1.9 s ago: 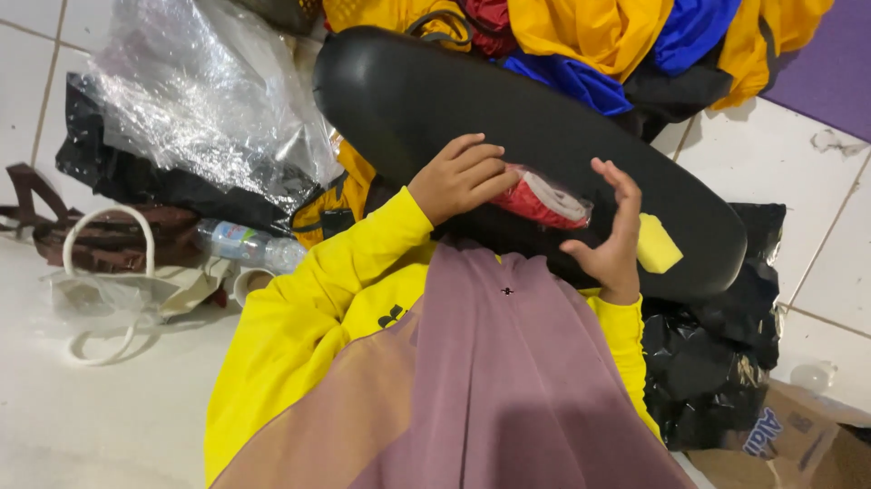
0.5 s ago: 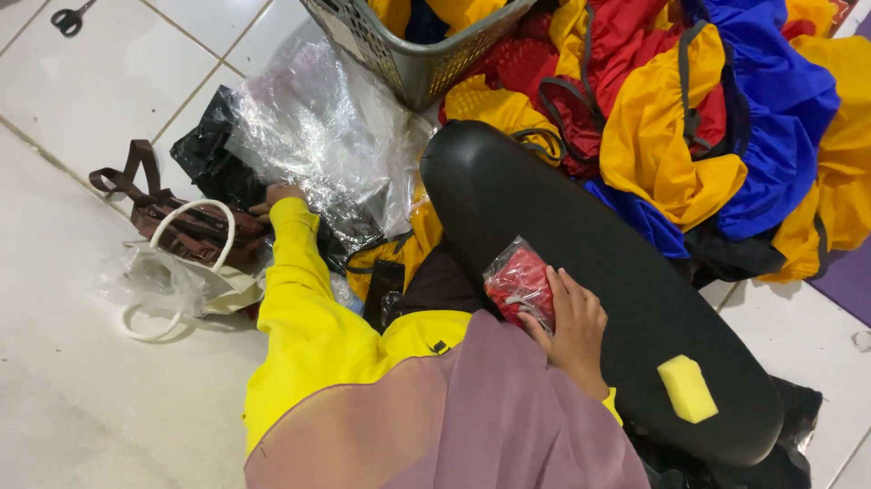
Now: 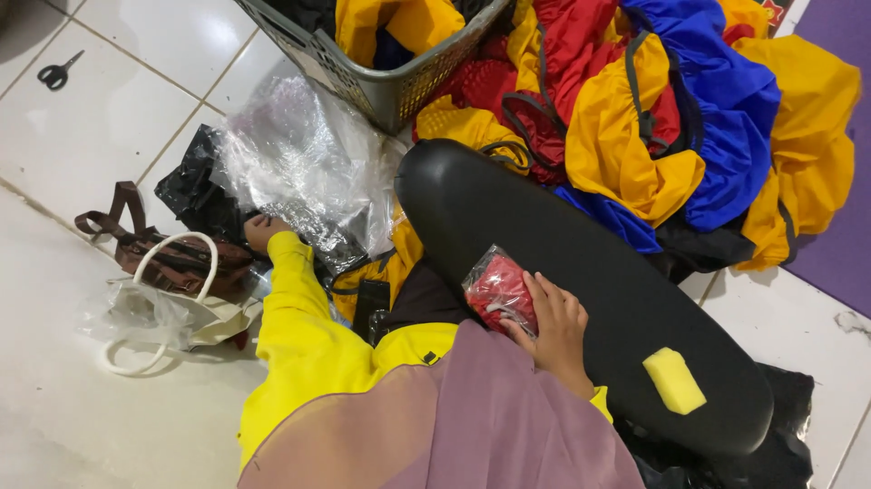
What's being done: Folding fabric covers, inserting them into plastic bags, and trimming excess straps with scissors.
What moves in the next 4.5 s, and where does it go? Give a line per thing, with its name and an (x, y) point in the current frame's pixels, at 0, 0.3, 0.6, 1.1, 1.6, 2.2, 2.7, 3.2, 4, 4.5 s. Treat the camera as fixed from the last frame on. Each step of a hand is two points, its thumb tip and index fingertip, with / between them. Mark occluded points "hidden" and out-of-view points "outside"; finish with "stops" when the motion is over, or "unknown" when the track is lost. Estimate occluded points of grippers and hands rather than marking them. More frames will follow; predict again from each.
red fabric cover in clear wrapper: (501, 292) (501, 294) (504, 297) (547, 323) (586, 304) stops
black plastic mailer bag: (225, 201) (232, 144) (358, 94) (458, 271) (472, 255) (572, 165) (491, 242) (508, 236) (430, 130) (497, 211)
left hand: (274, 220)/(264, 217) (248, 157)/(253, 147) (323, 123)/(341, 121) (430, 233)/(451, 226) (464, 216)/(469, 202) (445, 170)/(464, 175) (421, 263)/(439, 275) (529, 182)/(498, 145) (429, 43)/(427, 31) (521, 272)/(517, 258)
right hand: (502, 322)/(527, 275) (502, 324)/(527, 277) (504, 327)/(529, 279) (534, 352)/(567, 307) (569, 325)/(616, 300) (570, 328)/(612, 301) (563, 328)/(616, 298) (564, 328)/(617, 299) (568, 330)/(613, 301) (562, 332)/(615, 303)

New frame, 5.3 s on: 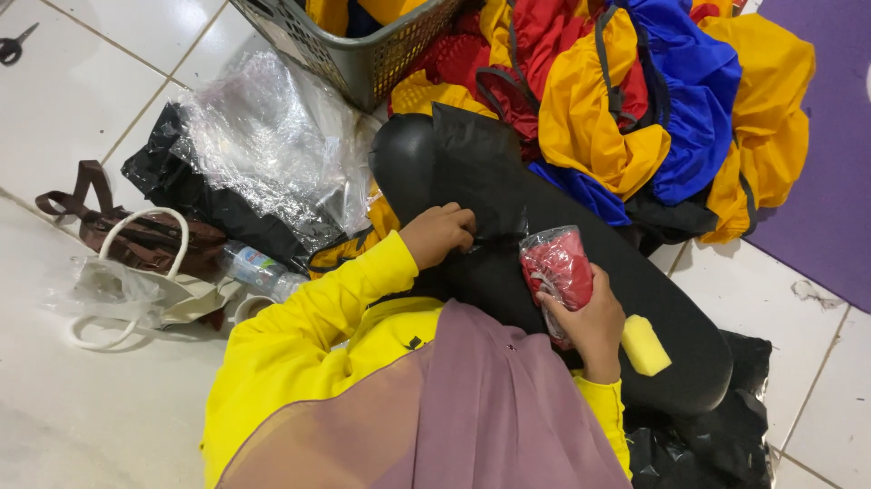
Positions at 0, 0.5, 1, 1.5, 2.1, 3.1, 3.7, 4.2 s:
red fabric cover in clear wrapper: (557, 272) (557, 272) (558, 272) (552, 288) (537, 273) (523, 293) (540, 277) (574, 262)
black plastic mailer bag: (479, 177) (467, 173) (460, 162) (456, 165) (467, 182) (464, 183) (479, 179) (511, 169)
left hand: (452, 241)/(462, 251) (467, 213)/(480, 210) (473, 208)/(495, 205) (492, 224)/(514, 213) (509, 245)/(543, 232) (507, 269)/(538, 245) (517, 256)/(551, 221) (522, 253)/(564, 230)
right hand: (536, 295)/(586, 266) (536, 295)/(585, 265) (537, 296)/(586, 265) (543, 334)/(566, 271) (511, 292)/(547, 249) (518, 298)/(534, 264) (540, 292)/(564, 260) (575, 260)/(596, 255)

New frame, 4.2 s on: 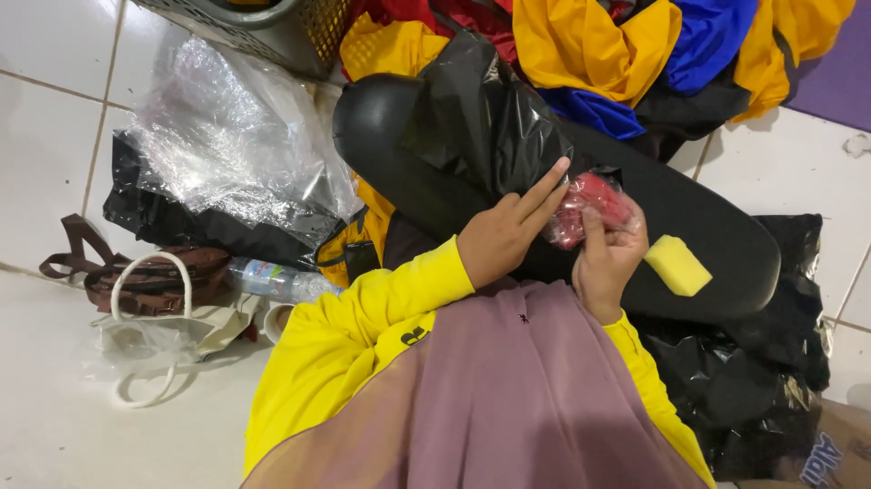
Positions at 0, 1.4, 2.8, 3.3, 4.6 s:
black plastic mailer bag: (493, 122) (515, 191) (587, 292) (559, 265) (548, 226)
left hand: (528, 214)/(570, 182) (506, 259)/(533, 253) (522, 288)/(532, 284) (501, 201)/(531, 208) (487, 271)/(499, 272)
right hand: (588, 207)/(612, 195) (589, 269)/(651, 237) (640, 305)/(656, 306) (622, 301)/(632, 307) (604, 276)/(584, 281)

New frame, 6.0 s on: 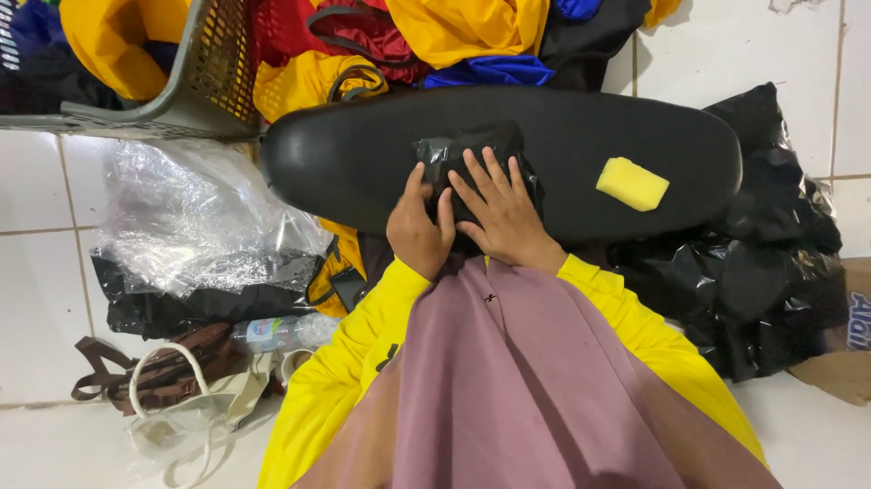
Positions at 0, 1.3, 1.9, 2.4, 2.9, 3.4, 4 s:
black plastic mailer bag: (476, 170) (467, 161) (478, 171) (482, 186) (464, 187) (456, 185) (466, 180)
left hand: (446, 191)/(420, 166) (502, 193)/(493, 151) (340, 124)/(396, 95) (329, 153)/(389, 91) (439, 153)/(454, 123) (458, 178)/(461, 121) (455, 169)/(461, 122)
right hand: (454, 222)/(448, 174) (467, 211)/(446, 182) (466, 219)/(448, 185) (527, 188)/(513, 176) (482, 175)/(501, 122) (443, 192)/(447, 141) (449, 193)/(450, 140)

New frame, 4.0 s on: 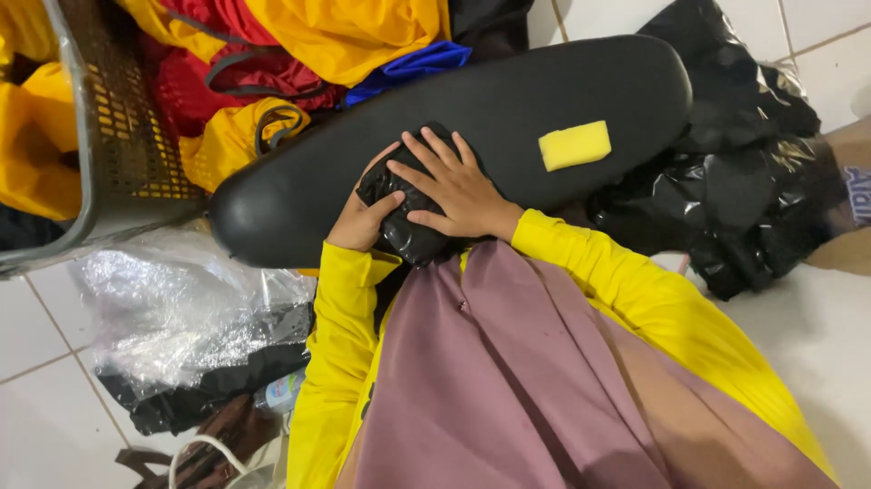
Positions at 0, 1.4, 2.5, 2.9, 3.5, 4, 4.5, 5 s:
black plastic mailer bag: (415, 201) (768, 155) stops
yellow fabric cover with dark strap: (354, 34) (354, 34) outside (319, 70) (333, 278) (375, 397) (351, 374) (385, 345)
left hand: (402, 192)/(392, 143) (389, 190)/(386, 145) (337, 38)/(329, 37) (341, 75)/(310, 45) (308, 270)/(307, 254) (431, 435)/(381, 391) (218, 441)/(228, 421) (314, 361)/(325, 341)
right hand: (404, 218)/(386, 166) (822, 131)/outside (339, 69)/(342, 63) (339, 105)/(348, 84) (403, 253)/(401, 221) (454, 331)/(447, 309) (497, 237)/(526, 226) (476, 230)/(481, 225)

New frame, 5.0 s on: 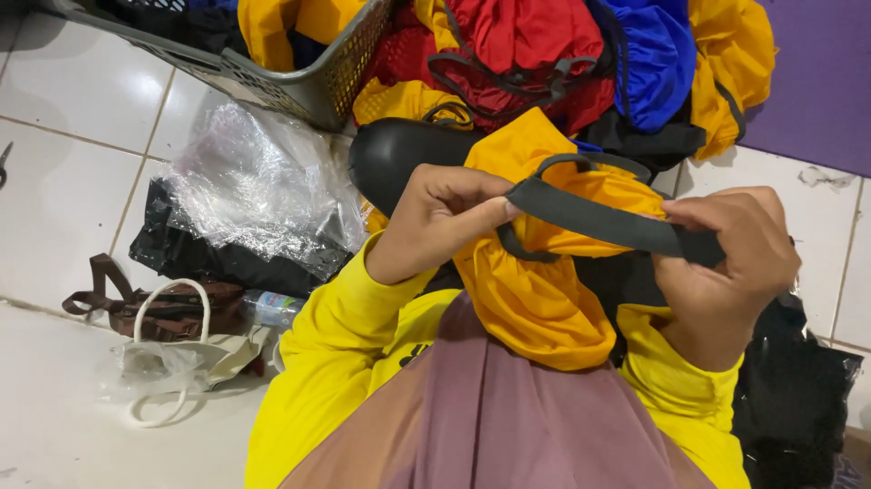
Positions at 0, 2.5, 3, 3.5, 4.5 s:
yellow fabric cover with dark strap: (544, 242) (469, 158) (524, 67) (570, 70) (571, 27)
left hand: (518, 206)/(530, 200) (522, 120)/(517, 75) (594, 58)/(598, 1) (658, 62)/(678, 24) (597, 35)/outside

